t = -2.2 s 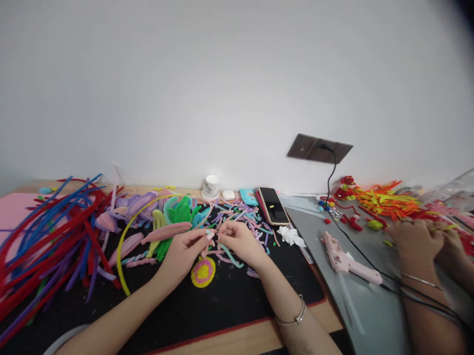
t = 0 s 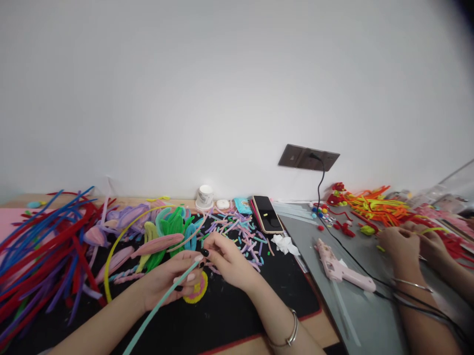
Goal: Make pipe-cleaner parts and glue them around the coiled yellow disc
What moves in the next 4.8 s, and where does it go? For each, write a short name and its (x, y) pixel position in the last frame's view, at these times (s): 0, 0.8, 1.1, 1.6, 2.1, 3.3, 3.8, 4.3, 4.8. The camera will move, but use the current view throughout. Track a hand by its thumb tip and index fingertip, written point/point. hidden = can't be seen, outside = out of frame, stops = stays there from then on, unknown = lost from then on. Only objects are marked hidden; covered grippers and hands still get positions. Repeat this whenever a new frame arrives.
pink and mint pipe-cleaner pair: (201, 257) (202, 265) (204, 259) (204, 268) (206, 263) (203, 266) (209, 268) (206, 265) (202, 268)
left hand: (203, 258)/(196, 267) (206, 267)/(193, 280) (208, 260)/(195, 273) (210, 271)/(197, 286) (207, 265)/(198, 280) (208, 264)/(195, 277) (210, 268)/(199, 283) (206, 264)/(195, 278) (207, 270)/(191, 287)
right hand: (209, 253)/(209, 256) (203, 262)/(207, 263) (210, 255)/(212, 257) (205, 261)/(211, 267) (208, 258)/(213, 256) (205, 261)/(208, 261) (210, 260)/(217, 263) (211, 254)/(215, 259) (204, 264)/(208, 267)

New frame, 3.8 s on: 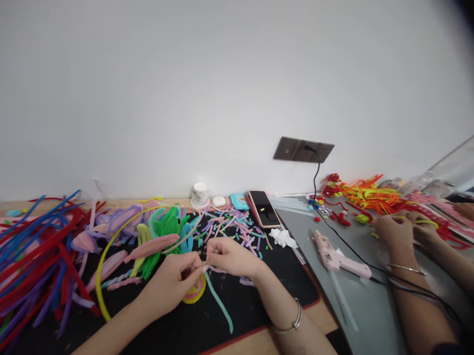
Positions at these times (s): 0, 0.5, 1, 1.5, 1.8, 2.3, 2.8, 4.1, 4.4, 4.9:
pink and mint pipe-cleaner pair: (206, 266) (203, 263) (198, 267) (204, 271) (202, 256) (199, 249) (199, 250) stops
left hand: (207, 267)/(197, 282) (203, 262)/(193, 278) (203, 269)/(187, 288) (212, 273)/(198, 287) (203, 254)/(197, 264) (198, 244)/(195, 248) (199, 249)/(195, 254) (198, 250)/(196, 261) (198, 251)/(192, 265) (200, 251)/(194, 259)
right hand: (207, 259)/(214, 261) (208, 252)/(212, 257) (199, 263)/(205, 266) (205, 267)/(214, 269) (206, 244)/(212, 253) (205, 252)/(200, 251) (200, 252)/(203, 255) (206, 254)/(201, 264) (206, 253)/(202, 263) (206, 250)/(208, 261)

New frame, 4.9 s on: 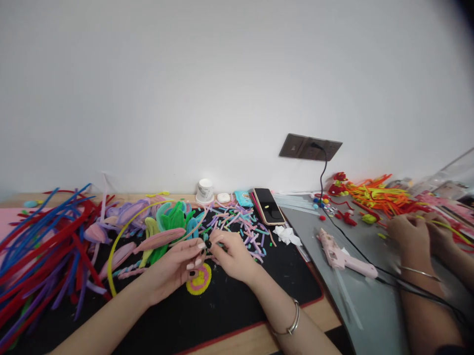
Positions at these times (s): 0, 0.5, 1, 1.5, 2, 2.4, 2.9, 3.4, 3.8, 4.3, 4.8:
left hand: (206, 246)/(201, 253) (206, 248)/(202, 260) (204, 240)/(203, 253) (205, 242)/(200, 256) (203, 242)/(199, 255) (205, 247)/(197, 261) (207, 253)/(206, 265) (206, 244)/(200, 260) (201, 247)/(205, 255) (206, 244)/(204, 257) (207, 246)/(203, 261)
right hand: (212, 245)/(215, 256) (214, 239)/(218, 246) (212, 240)/(205, 240) (212, 242)/(205, 246) (213, 245)/(206, 247) (211, 247)/(207, 253) (214, 242)/(220, 249) (212, 242)/(203, 242) (214, 246)/(214, 253) (218, 245)/(208, 248) (214, 243)/(212, 252)

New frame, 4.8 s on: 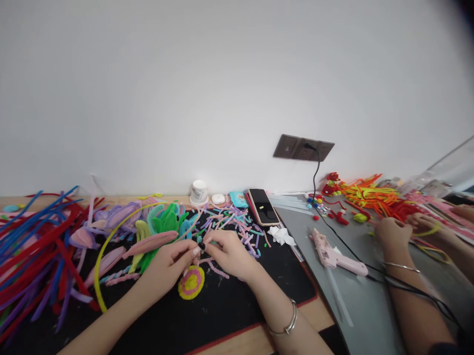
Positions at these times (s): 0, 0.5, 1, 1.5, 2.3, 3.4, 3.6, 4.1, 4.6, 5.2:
left hand: (199, 249)/(195, 264) (199, 246)/(195, 263) (196, 247)/(191, 258) (192, 249)/(193, 252) (195, 255)/(196, 260) (195, 246)/(192, 260) (194, 242)/(189, 259) (197, 243)/(193, 258) (193, 256)/(199, 260) (202, 255)/(197, 267)
right hand: (207, 246)/(205, 255) (206, 241)/(205, 229) (203, 244)/(199, 246) (203, 247)/(207, 259) (211, 246)/(211, 258) (207, 247)/(210, 259) (213, 246)/(202, 250) (205, 248)/(199, 248) (210, 244)/(218, 257) (208, 248)/(207, 255)

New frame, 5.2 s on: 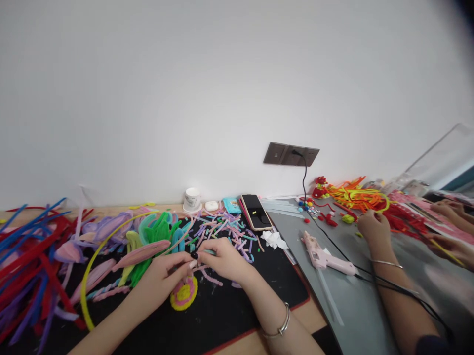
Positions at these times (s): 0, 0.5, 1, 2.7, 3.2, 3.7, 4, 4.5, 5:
pink and mint pipe-cleaner pair: (200, 256) (199, 263) (198, 262) (194, 264) (196, 265) (198, 263) (212, 239) (207, 238) (209, 232)
right hand: (200, 256)/(199, 262) (202, 259)/(203, 266) (201, 259)/(203, 264) (199, 260)/(194, 267) (201, 268)/(199, 270) (203, 260)/(204, 266) (252, 230)/(249, 231) (253, 236)/(249, 236) (239, 228)/(235, 226)

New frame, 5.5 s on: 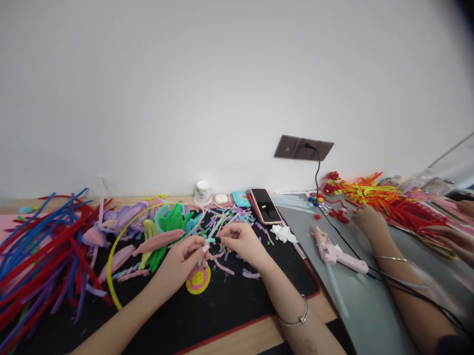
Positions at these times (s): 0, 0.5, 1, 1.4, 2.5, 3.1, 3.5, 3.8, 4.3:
pink and mint pipe-cleaner pair: (213, 237) (198, 214) (195, 215) (195, 219) (211, 231) (217, 237) (216, 238) stops
left hand: (209, 248)/(208, 249) (192, 233)/(192, 238) (190, 232)/(189, 235) (193, 232)/(193, 236) (204, 242)/(206, 247) (207, 248)/(209, 255) (205, 250)/(209, 243) (201, 253)/(209, 245) (204, 248)/(207, 253)
right hand: (219, 240)/(218, 241) (241, 220)/(237, 222) (224, 214)/(223, 215) (224, 209)/(223, 212) (217, 235)/(216, 239) (210, 241)/(212, 242) (213, 237)/(215, 242) (212, 236)/(216, 244) (210, 240)/(213, 243)

